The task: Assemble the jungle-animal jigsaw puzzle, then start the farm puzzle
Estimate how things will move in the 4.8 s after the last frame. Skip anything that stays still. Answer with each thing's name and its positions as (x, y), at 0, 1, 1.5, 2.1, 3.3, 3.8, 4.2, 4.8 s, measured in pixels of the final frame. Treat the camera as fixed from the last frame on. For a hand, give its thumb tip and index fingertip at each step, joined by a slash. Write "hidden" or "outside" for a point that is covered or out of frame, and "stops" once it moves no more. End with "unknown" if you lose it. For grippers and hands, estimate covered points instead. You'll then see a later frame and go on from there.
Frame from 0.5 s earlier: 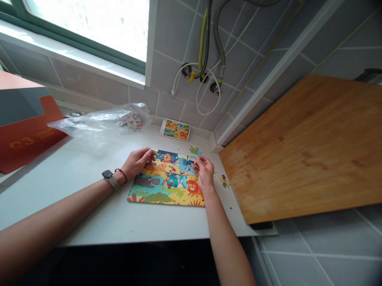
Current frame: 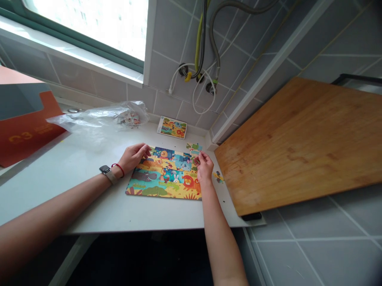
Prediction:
green and pale blue edge puzzle piece: (196, 149) (213, 158) stops
mostly yellow puzzle piece: hidden (206, 164) (204, 162) (194, 163) (170, 169) (169, 168) (169, 172) (181, 161)
left hand: (150, 146)/(151, 152) (154, 149)/(153, 156) (154, 149)/(153, 156) (154, 149)/(153, 157) (163, 173)/(168, 162) (161, 169)/(167, 163) (162, 167)/(168, 166) (159, 164)/(163, 163)
right hand: (199, 152)/(200, 152) (205, 163)/(209, 159) (201, 164)/(204, 159) (195, 162)/(198, 159) (173, 171)/(179, 172) (175, 170)/(176, 160) (175, 170)/(174, 160) (185, 162)/(187, 158)

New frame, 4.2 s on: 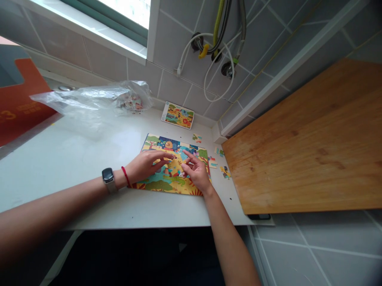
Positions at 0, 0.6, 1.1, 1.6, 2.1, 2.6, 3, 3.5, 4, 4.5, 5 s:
mostly yellow puzzle piece: (175, 166) (188, 155) (198, 162) (186, 170) stops
left hand: (168, 160)/(173, 159) (164, 156)/(167, 156) (166, 158)/(168, 158) (167, 163)/(169, 164) (170, 171)/(173, 171) (174, 191)/(183, 177) (175, 190)/(183, 177) (160, 147)/(161, 147) (160, 149)/(159, 150) (161, 151)/(159, 153) (162, 153)/(161, 156)
right hand: (181, 165)/(181, 153) (193, 157)/(194, 152) (201, 154)/(202, 153) (185, 163)/(186, 163) (187, 161)/(187, 163) (191, 165)/(190, 161) (194, 162)/(191, 161) (211, 154)/(208, 152) (205, 155)/(202, 154) (204, 156)/(201, 155) (198, 160)/(194, 158)

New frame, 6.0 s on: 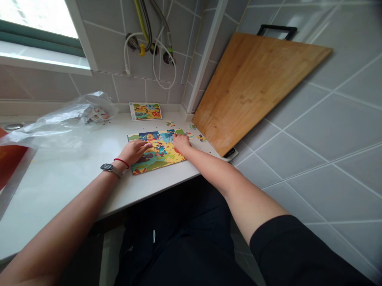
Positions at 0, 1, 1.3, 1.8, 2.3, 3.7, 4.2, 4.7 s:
yellow puzzle piece with blue explorer figure: (201, 138) (202, 138) (202, 138) (190, 130) (160, 150) stops
left hand: (152, 144)/(151, 150) (146, 139)/(147, 146) (146, 140)/(147, 146) (147, 140)/(148, 147) (156, 151)/(155, 151) (156, 157)/(159, 156) (156, 153)/(159, 153) (156, 152)/(159, 152)
right hand: (177, 139)/(176, 138) (207, 139)/(202, 136) (207, 142)/(198, 136) (190, 133)/(190, 130) (160, 151)/(159, 148) (160, 153)/(162, 145) (186, 132)/(187, 128) (187, 130)/(186, 127)

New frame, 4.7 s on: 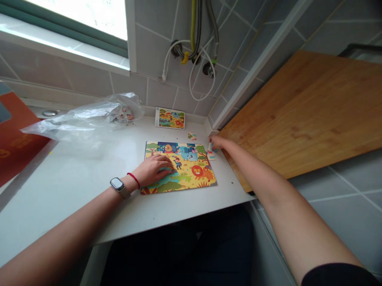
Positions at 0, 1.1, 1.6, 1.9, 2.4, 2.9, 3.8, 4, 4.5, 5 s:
green and pale blue edge puzzle piece: (211, 146) (187, 151) (179, 155) (180, 156) (175, 160) (161, 149) (170, 147) (169, 148) (166, 147) (165, 147)
left hand: (172, 171)/(174, 170) (171, 165)/(173, 149) (170, 158)/(165, 155) (171, 160)/(167, 161) (172, 163)/(169, 159) (166, 151)/(161, 149) (165, 153)/(168, 150) (164, 151)/(167, 144) (163, 152)/(163, 141) (162, 152)/(163, 147)
right hand: (208, 148)/(208, 144) (187, 150)/(183, 151) (180, 159)/(176, 156) (180, 158)/(177, 155) (182, 156)/(180, 151) (185, 157)/(181, 153) (182, 156)/(178, 155) (180, 157)/(174, 155) (172, 157)/(168, 151) (171, 157)/(168, 151)

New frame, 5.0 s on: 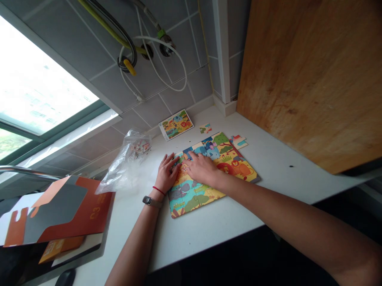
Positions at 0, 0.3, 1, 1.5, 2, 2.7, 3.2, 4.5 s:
green and pale blue edge puzzle piece: (178, 159) (179, 159) (179, 158) (178, 159) (189, 154) stops
left hand: (179, 165)/(180, 158) (178, 165)/(180, 157) (174, 168)/(179, 158) (174, 163)/(170, 154) (188, 158)/(189, 156) (187, 159)/(189, 156) (186, 159)/(189, 156) (191, 163)/(182, 146)
right hand: (187, 167)/(184, 162) (187, 167)/(184, 162) (188, 167)/(184, 161) (192, 160)/(186, 154) (201, 144)/(198, 144) (198, 147)/(195, 147) (200, 147)/(195, 148) (191, 153)/(188, 148)

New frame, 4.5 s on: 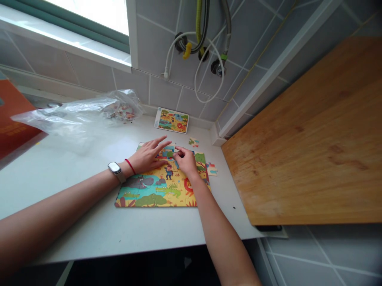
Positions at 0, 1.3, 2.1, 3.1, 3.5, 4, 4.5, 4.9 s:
green and pale blue edge puzzle piece: (170, 151) (170, 152) (176, 148) (180, 155) stops
left hand: (168, 161)/(172, 142) (168, 162)/(171, 140) (169, 162)/(170, 137) (168, 162)/(170, 141) (168, 162)/(169, 141) (168, 157)/(168, 156) (156, 138)/(161, 136) (144, 129)/(152, 133)
right hand: (173, 153)/(172, 148) (172, 153)/(172, 150) (180, 150)/(180, 145) (193, 158)/(190, 151) (194, 158)/(189, 155) (215, 163)/(214, 155) (211, 170)/(212, 159) (210, 168)/(215, 159)

